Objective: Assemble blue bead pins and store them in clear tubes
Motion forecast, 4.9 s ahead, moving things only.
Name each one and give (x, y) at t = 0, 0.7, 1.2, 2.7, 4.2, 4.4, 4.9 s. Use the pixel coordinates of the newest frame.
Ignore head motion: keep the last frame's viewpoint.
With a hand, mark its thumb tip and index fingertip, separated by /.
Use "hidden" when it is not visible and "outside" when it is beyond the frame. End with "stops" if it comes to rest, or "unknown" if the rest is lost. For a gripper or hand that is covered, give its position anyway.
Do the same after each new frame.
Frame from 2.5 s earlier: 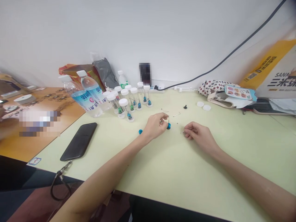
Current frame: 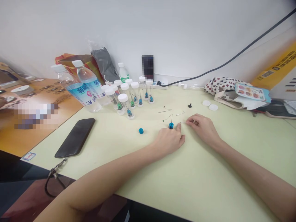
left hand: (184, 136)/(179, 123) (164, 135)/(162, 141) (171, 129)/(173, 124) (181, 130)/(177, 126) (183, 132)/(178, 130) (183, 132)/(178, 130) (179, 132)/(177, 130)
right hand: (188, 122)/(187, 125) (189, 121)/(190, 123) (190, 121)/(190, 123) (187, 127)/(186, 130) (187, 129)/(185, 130) (187, 129)/(184, 131) (185, 129)/(184, 135)

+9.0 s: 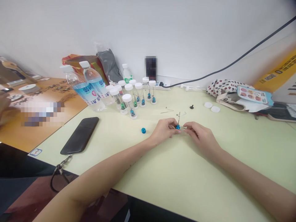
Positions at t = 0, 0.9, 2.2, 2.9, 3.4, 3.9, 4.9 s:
left hand: (183, 131)/(179, 129) (180, 128)/(176, 127) (183, 126)/(179, 124) (183, 127)/(182, 124) (185, 132)/(182, 128) stops
right hand: (187, 129)/(185, 129) (190, 124)/(185, 126) (191, 125)/(187, 122) (189, 131)/(186, 134) (192, 130)/(184, 128) (191, 129)/(187, 131) (189, 130)/(186, 133)

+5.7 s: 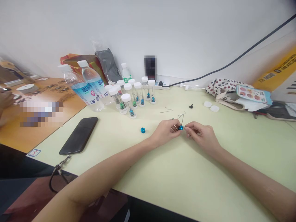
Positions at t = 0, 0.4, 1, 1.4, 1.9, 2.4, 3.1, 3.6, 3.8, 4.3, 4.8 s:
thin metal pin: (186, 130) (186, 133) (186, 130) (189, 125) (188, 124) (188, 125) (189, 119) (188, 121) (187, 123) (186, 129) (187, 134)
right hand: (187, 129)/(186, 132) (189, 128)/(183, 130) (192, 131)/(182, 130) (188, 129)/(190, 136) (187, 128)/(187, 134) (188, 130)/(187, 123) (190, 130)/(183, 128) (189, 128)/(186, 129) stops

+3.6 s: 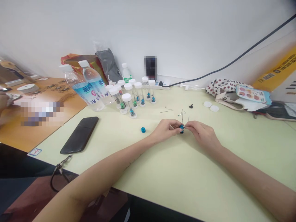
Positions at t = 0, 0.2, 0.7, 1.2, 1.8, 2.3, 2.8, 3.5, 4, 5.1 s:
thin metal pin: (188, 120) (187, 122) (186, 128) (187, 133) (187, 133) (185, 121) (184, 123) stops
left hand: (183, 130)/(185, 128) (183, 131)/(186, 129) (183, 131)/(185, 130) (183, 131)/(185, 130) (182, 130)/(183, 130) (181, 128)/(182, 126) stops
right hand: (189, 127)/(186, 128) (190, 127)/(187, 129) (190, 127)/(187, 130) (188, 128)/(188, 129) (187, 126)/(185, 123) (193, 121)/(193, 122) (191, 123)/(191, 124) (193, 125)/(188, 129) (190, 125)/(195, 136) (192, 128)/(184, 120)

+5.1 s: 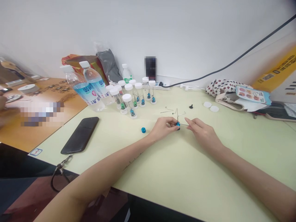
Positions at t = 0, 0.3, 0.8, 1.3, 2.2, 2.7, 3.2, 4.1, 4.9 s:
right hand: (192, 128)/(184, 120) (191, 129)/(184, 127) (190, 130)/(187, 132) (187, 127)/(189, 134) (187, 129)/(187, 132) (187, 128)/(186, 134) (188, 128)/(185, 132) (185, 131)/(182, 124) (189, 130)/(182, 126)

